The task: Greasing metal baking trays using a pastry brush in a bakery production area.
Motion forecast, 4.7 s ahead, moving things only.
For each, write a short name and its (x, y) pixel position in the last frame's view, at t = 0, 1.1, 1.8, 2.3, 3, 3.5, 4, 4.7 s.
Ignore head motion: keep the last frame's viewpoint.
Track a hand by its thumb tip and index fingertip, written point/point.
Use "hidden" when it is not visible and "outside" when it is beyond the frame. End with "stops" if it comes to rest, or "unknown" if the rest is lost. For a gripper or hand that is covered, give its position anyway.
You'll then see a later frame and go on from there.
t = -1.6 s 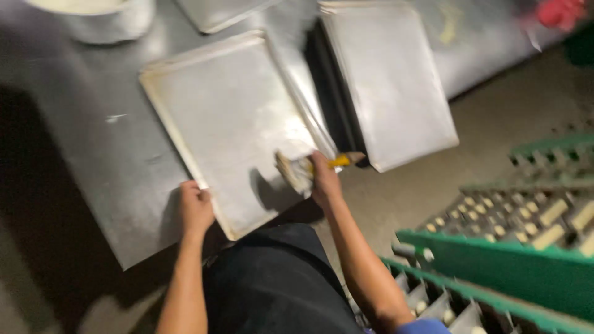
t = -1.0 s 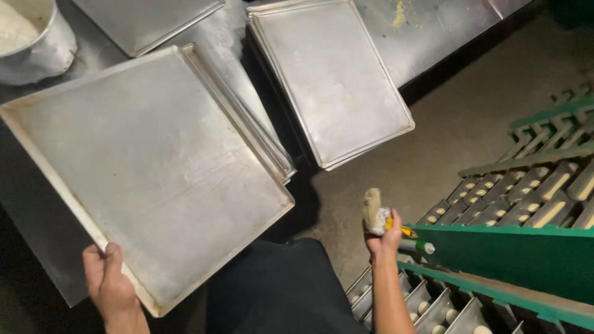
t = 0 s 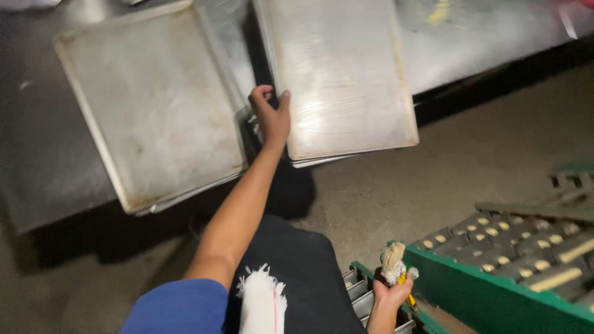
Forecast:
yellow-handled pastry brush: (397, 273) (221, 158) (136, 169) (206, 109) (81, 135) (166, 77) (139, 50) (83, 36)
left hand: (285, 95)/(268, 90) (120, 165)/(103, 140) (116, 165)/(98, 138) (115, 165)/(97, 137) (118, 166)/(107, 149) (114, 163)/(81, 134) (114, 165)/(92, 136) (109, 164)/(86, 134)
right hand: (407, 270)/(400, 256) (215, 147)/(219, 148) (131, 154)/(135, 161) (204, 98)/(206, 103) (72, 121)/(79, 122) (159, 59)/(165, 71) (136, 47)/(137, 39) (70, 20)/(80, 35)

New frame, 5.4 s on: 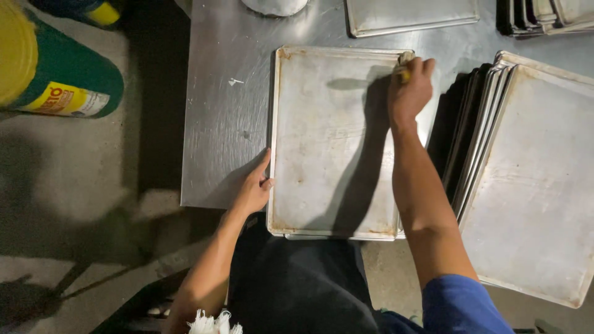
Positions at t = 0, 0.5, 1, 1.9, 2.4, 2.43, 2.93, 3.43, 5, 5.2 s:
yellow-handled pastry brush: (405, 70) (333, 104) (405, 266) outside outside outside outside (477, 311) hidden (440, 106)
metal baking tray: (340, 141) (340, 141) (316, 155) (466, 213) (534, 177) (536, 178) (549, 178) stops
left hand: (275, 182)/(268, 151) (272, 180)/(265, 157) (259, 183)/(258, 178) (401, 233)/(394, 202) (462, 191)/(466, 167) (465, 191)/(470, 166) (372, 218)/(371, 200) (290, 197)/(281, 179) (287, 197)/(281, 170) (287, 191)/(281, 170)
right hand: (401, 68)/(408, 66) (337, 89)/(335, 101) (425, 255)/(412, 247) outside outside outside outside (512, 309)/(485, 298) unknown

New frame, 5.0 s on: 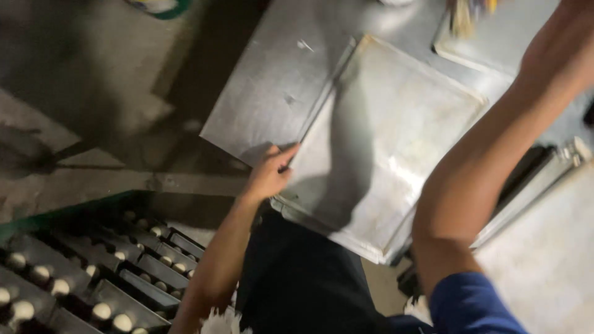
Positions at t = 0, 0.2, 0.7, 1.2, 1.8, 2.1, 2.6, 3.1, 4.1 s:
yellow-handled pastry brush: hidden (476, 158) (383, 262) (327, 226) (324, 187) (388, 216) (360, 171) (342, 139) (357, 107)
left hand: (292, 173)/(298, 146) (294, 167)/(298, 147) (297, 157)/(305, 123) (295, 157)/(306, 120) stops

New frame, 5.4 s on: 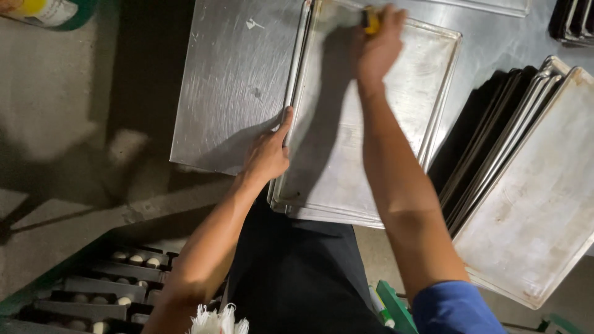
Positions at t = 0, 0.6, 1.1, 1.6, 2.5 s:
yellow-handled pastry brush: (371, 20) (406, 159) (379, 252) outside outside
metal baking tray: (362, 113) (362, 113) (361, 110) (331, 130) (531, 200)
left hand: (286, 151)/(287, 106) (287, 157)/(278, 137) (288, 158)/(279, 156) (262, 190)/(266, 174) (484, 231)/(469, 227)
right hand: (366, 28)/(391, 3) (423, 148)/(412, 140) (404, 251)/(391, 243) outside/(493, 330) outside

